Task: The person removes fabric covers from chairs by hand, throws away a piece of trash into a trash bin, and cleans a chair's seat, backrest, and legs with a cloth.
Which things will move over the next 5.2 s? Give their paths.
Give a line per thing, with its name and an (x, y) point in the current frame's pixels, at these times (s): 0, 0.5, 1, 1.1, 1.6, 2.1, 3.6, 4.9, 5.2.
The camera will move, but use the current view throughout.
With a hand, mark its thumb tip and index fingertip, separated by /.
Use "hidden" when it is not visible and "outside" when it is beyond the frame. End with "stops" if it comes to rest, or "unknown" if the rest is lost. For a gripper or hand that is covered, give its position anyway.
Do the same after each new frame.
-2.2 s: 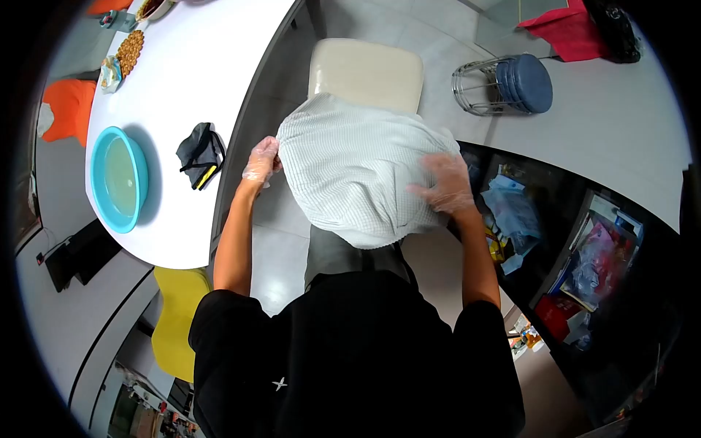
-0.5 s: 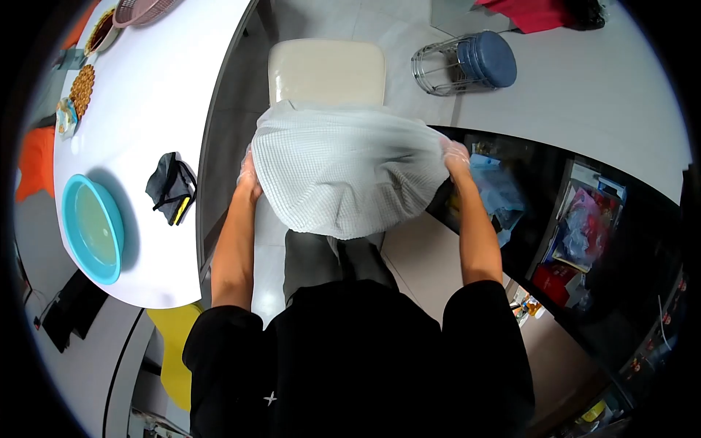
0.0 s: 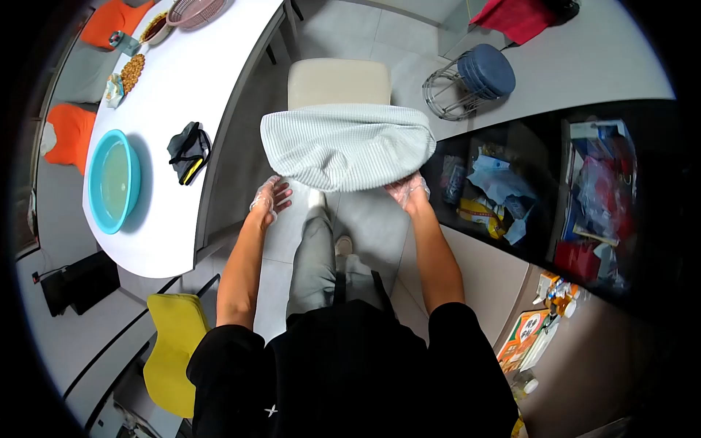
light grey ribbed chair cover: (347, 146) (350, 141) (347, 121) (347, 126) (351, 127) (351, 100) (339, 182) (336, 168) (333, 153)
left hand: (275, 178)/(282, 180) (276, 139)/(285, 134) (272, 138)/(282, 135) (271, 140)/(279, 134) (277, 152)/(284, 147) (279, 139)/(285, 139) (266, 158)/(264, 156) (256, 138)/(252, 123) (333, 193)/(298, 167)
right hand: (412, 164)/(397, 162) (426, 151)/(412, 142) (414, 142)/(403, 135) (414, 146)/(405, 136) (428, 163)/(419, 151) (400, 144)/(397, 139) (422, 169)/(424, 160) (420, 169)/(431, 158) (415, 139)/(420, 116)

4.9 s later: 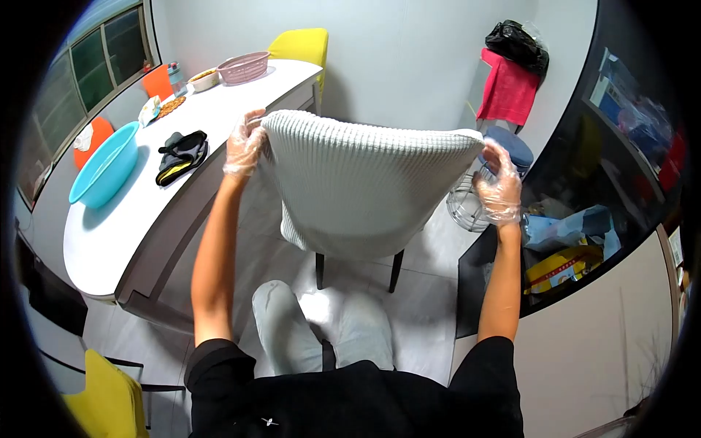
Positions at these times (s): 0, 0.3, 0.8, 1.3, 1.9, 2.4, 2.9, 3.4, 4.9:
light grey ribbed chair cover: (361, 181) (357, 180) (381, 161) (349, 137) (353, 141) (349, 152) (355, 179) (360, 201) (356, 186)
beige chair with black legs: (359, 195) (356, 194) (379, 180) (378, 191) (362, 196) stops
left hand: (262, 130)/(263, 113) (354, 235)/(306, 201) (382, 186)/(325, 166) (347, 237)/(310, 229) (300, 217)/(294, 210) (251, 219)/(262, 212) (271, 254)/(283, 246) (296, 277)/(303, 283) (330, 229)/(319, 206)
right hand: (478, 174)/(488, 141) (460, 162)/(458, 135) (448, 163)/(456, 141) (400, 203)/(416, 185) (424, 231)/(440, 223) (417, 188)/(417, 186) (450, 234)/(443, 235) (439, 258)/(432, 257) (363, 228)/(357, 212)

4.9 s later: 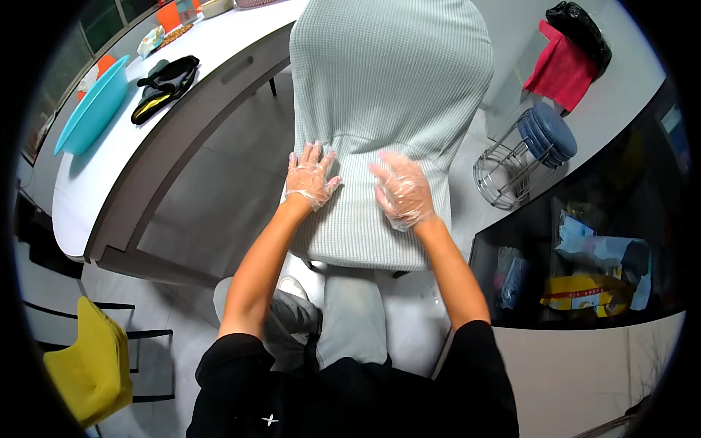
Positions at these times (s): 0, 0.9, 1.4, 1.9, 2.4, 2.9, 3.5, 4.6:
light grey ribbed chair cover: (378, 134) (386, 128) (434, 110) (415, 91) (384, 84) (376, 74) (379, 71) (366, 33)
beige chair with black legs: (376, 148) (378, 138) (418, 120) (386, 92) (352, 86) (343, 71) (348, 68) (335, 11)
left hand: (338, 180)/(328, 150) (320, 263)/(293, 201) (307, 205)/(296, 188) (301, 162)/(286, 147) (305, 167)/(283, 149) (307, 132)/(295, 135) (325, 124)/(311, 128) (318, 145)/(324, 143)
right hand: (379, 189)/(374, 167) (447, 207)/(434, 209) (447, 200)/(435, 192) (335, 161)/(327, 175) (354, 191)/(368, 175) (400, 15)/(422, 16) (408, 9)/(429, 17) (354, 5)/(365, 2)

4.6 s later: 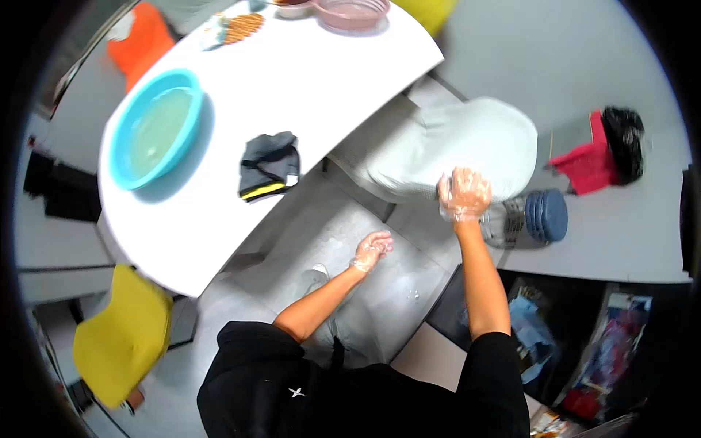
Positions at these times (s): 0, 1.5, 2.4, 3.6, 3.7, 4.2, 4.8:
yellow ribbed chair cover: (123, 334) (123, 334) (127, 343) (121, 349) (125, 351) (129, 356) (106, 360)
left hand: (385, 242)/(387, 235) (175, 434)/(176, 428) (121, 391)/(115, 380) (114, 386)/(112, 379) (117, 387)/(115, 381) (116, 385)/(116, 382) (95, 402)/(98, 405)
right hand: (449, 174)/(457, 177) (169, 392)/(174, 391) (155, 319)/(159, 320) (96, 295)/(100, 296) (97, 295)/(100, 296) (149, 348)/(152, 342) (111, 387)/(106, 371)

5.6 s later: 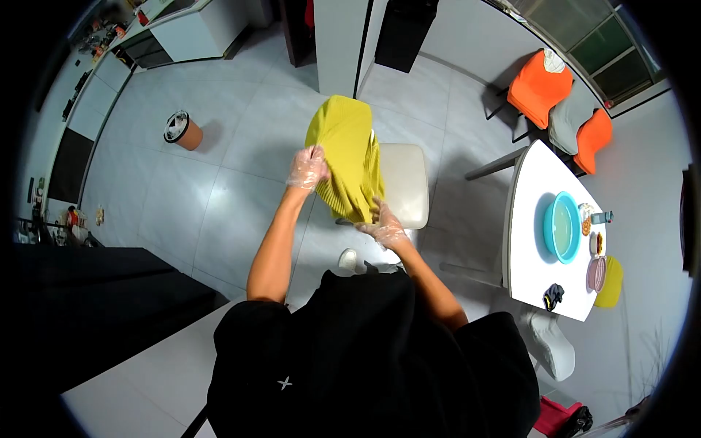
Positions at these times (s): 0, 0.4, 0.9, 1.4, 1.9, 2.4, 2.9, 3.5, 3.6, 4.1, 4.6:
yellow ribbed chair cover: (346, 159) (429, 157) (444, 293) (474, 349) (512, 350) (568, 360) (554, 355) stops
left hand: (325, 150)/(328, 160) (476, 280)/(468, 272) (467, 304)/(489, 267) (514, 365)/(511, 359) (545, 354)/(547, 349) (574, 376)/(580, 373) (557, 371)/(557, 369) (530, 340)/(526, 335) (522, 338)/(519, 333) (481, 316)/(477, 311) (482, 282)/(476, 279)
right hand: (362, 219)/(371, 203) (438, 174)/(439, 163) (477, 295)/(474, 288) (509, 359)/(505, 350) (512, 377)/(510, 373) (542, 386)/(539, 383) (546, 377)/(544, 373) (541, 348)/(539, 345) (533, 343)/(531, 340) (513, 317)/(510, 315) (552, 289)/(559, 290)

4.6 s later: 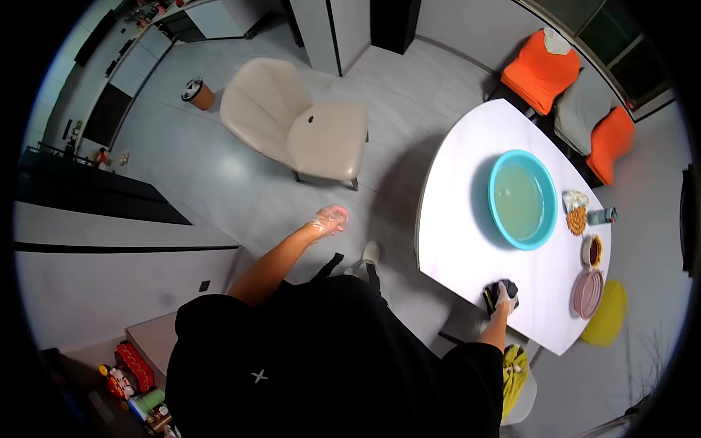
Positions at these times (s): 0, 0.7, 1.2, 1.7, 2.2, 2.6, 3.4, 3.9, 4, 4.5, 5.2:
grey and yellow cleaning cloth: (502, 295) (351, 169) (345, 168) (336, 169) (331, 169) (299, 168) (177, 121) (181, 81) (181, 69) (179, 50) (179, 49)
small black piece of trash: (311, 119) (311, 119) (310, 118) (310, 122) (318, 136) (255, 124) (158, 123) (158, 94) (157, 83) (160, 69) (174, 74)
left hand: (347, 218)/(347, 215) (326, 164)/(326, 164) (313, 121)/(307, 117) (311, 123)/(309, 125) (317, 136)/(317, 138) (251, 124)/(255, 125) (156, 124)/(159, 127) (158, 93)/(159, 97) (156, 83)/(157, 86) (159, 69)/(160, 71) (174, 74)/(173, 74)
right hand: (501, 284)/(516, 292) (344, 170)/(354, 162) (332, 169)/(343, 162) (325, 168)/(334, 162) (322, 165)/(334, 163) (291, 164)/(303, 160) (173, 124)/(179, 115) (178, 81)/(184, 77) (178, 69)/(184, 66) (177, 50)/(183, 46) (177, 51)/(183, 46)

